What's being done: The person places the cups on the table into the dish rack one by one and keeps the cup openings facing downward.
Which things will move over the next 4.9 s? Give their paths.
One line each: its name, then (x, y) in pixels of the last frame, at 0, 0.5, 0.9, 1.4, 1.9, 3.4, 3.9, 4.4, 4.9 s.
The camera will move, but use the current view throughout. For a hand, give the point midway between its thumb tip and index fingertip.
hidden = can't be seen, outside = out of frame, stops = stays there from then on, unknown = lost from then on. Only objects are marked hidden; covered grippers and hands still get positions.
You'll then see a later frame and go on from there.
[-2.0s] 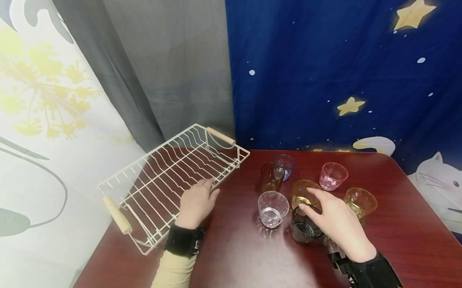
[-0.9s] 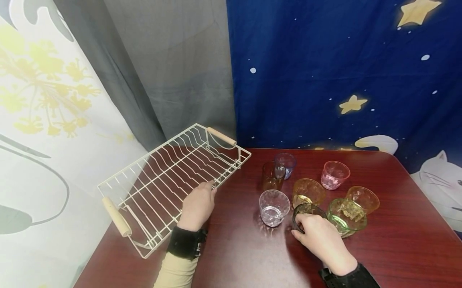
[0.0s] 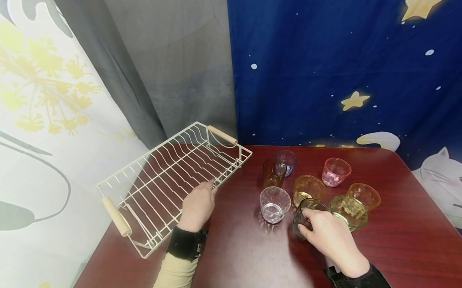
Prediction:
dark gray translucent cup: (308, 217) (314, 205) (306, 194) (288, 191) (277, 195) (270, 196) (261, 190) (243, 184) (219, 172)
left hand: (218, 185) (219, 184) (221, 185) (240, 183) (262, 191) (260, 188) (252, 183) (240, 174) (216, 164)
right hand: (308, 228) (317, 212) (309, 199) (296, 194) (287, 195) (281, 200) (274, 202) (271, 201) (269, 206)

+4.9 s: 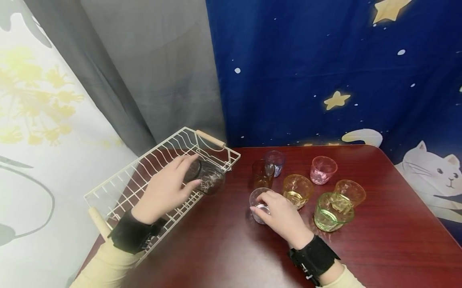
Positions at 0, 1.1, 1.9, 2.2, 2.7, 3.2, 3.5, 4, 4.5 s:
dark gray translucent cup: (206, 174) (145, 172) (127, 189) (125, 194) (125, 196) (125, 197) (122, 197) stops
clear colorless cup: (261, 205) (261, 205) (261, 205) (261, 205) (261, 205) (261, 205) (267, 200) (269, 199) (265, 198)
left hand: (203, 167) (142, 165) (129, 182) (127, 186) (127, 189) (129, 186) (129, 182) (149, 174) (180, 174)
right hand: (258, 207) (258, 215) (259, 215) (259, 215) (259, 215) (258, 215) (259, 216) (261, 212) (260, 207)

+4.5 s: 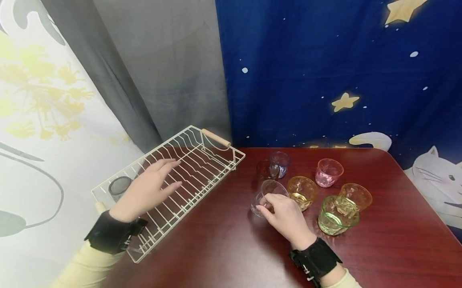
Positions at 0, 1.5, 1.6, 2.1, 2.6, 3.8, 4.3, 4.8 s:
clear colorless cup: (269, 198) (263, 193) (264, 193) (261, 194) (260, 194) (256, 188) (253, 186) (242, 177)
left hand: (184, 172) (242, 180) (246, 181) (253, 184) (254, 185) (252, 179) (250, 176) (240, 166)
right hand: (264, 208) (272, 195) (272, 195) (270, 197) (270, 197) (267, 202) (271, 206) (296, 199)

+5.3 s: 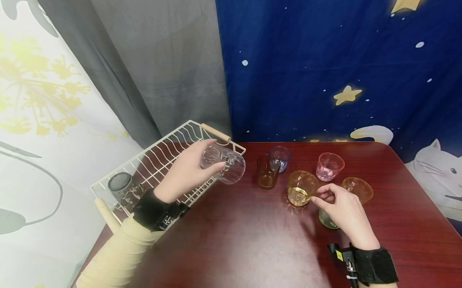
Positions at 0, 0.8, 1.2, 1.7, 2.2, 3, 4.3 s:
clear colorless cup: (223, 163) (193, 158) (177, 160) (160, 164) (154, 169) (154, 172) (151, 173)
left hand: (224, 151) (194, 146) (178, 149) (163, 157) (156, 161) (157, 161) (167, 151)
right hand: (318, 195) (325, 206) (328, 208) (328, 209) (328, 210) (328, 210) (328, 205)

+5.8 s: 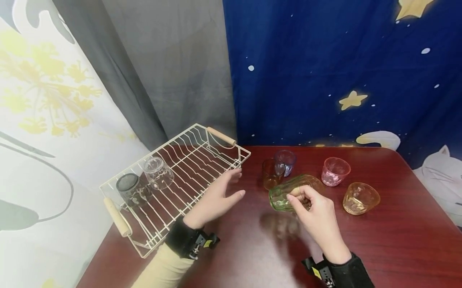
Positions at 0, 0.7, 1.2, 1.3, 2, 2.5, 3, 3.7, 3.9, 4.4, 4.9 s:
green translucent cup: (287, 196) (275, 196) (272, 194) (272, 194) (269, 191) (267, 186) (260, 180) (240, 165) (236, 163) (227, 158) (213, 154)
left hand: (246, 180) (260, 187) (263, 187) (262, 186) (259, 183) (258, 175) (255, 168) (240, 155) (236, 152) (227, 148) (212, 144)
right hand: (294, 196) (284, 197) (284, 197) (283, 197) (280, 198) (278, 199) (276, 201) (290, 190) (294, 188) (300, 189) (299, 192)

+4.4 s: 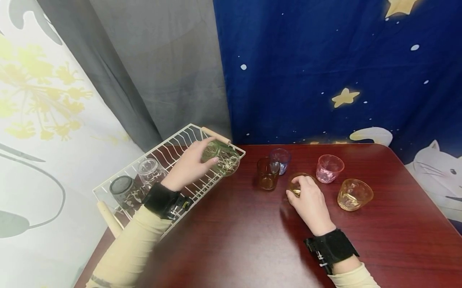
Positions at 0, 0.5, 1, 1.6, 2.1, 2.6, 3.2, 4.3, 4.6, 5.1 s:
green translucent cup: (221, 158) (207, 154) (197, 153) (186, 156) (179, 157) (177, 157) (177, 157) (177, 159) (175, 157) (172, 154)
amber translucent cup: (302, 186) (302, 186) (302, 186) (302, 186) (302, 186) (302, 186) (300, 186) (299, 186) (296, 185) (288, 182)
left hand: (221, 147) (206, 144) (196, 142) (186, 146) (181, 147) (179, 147) (179, 147) (181, 142) (193, 141) (216, 148)

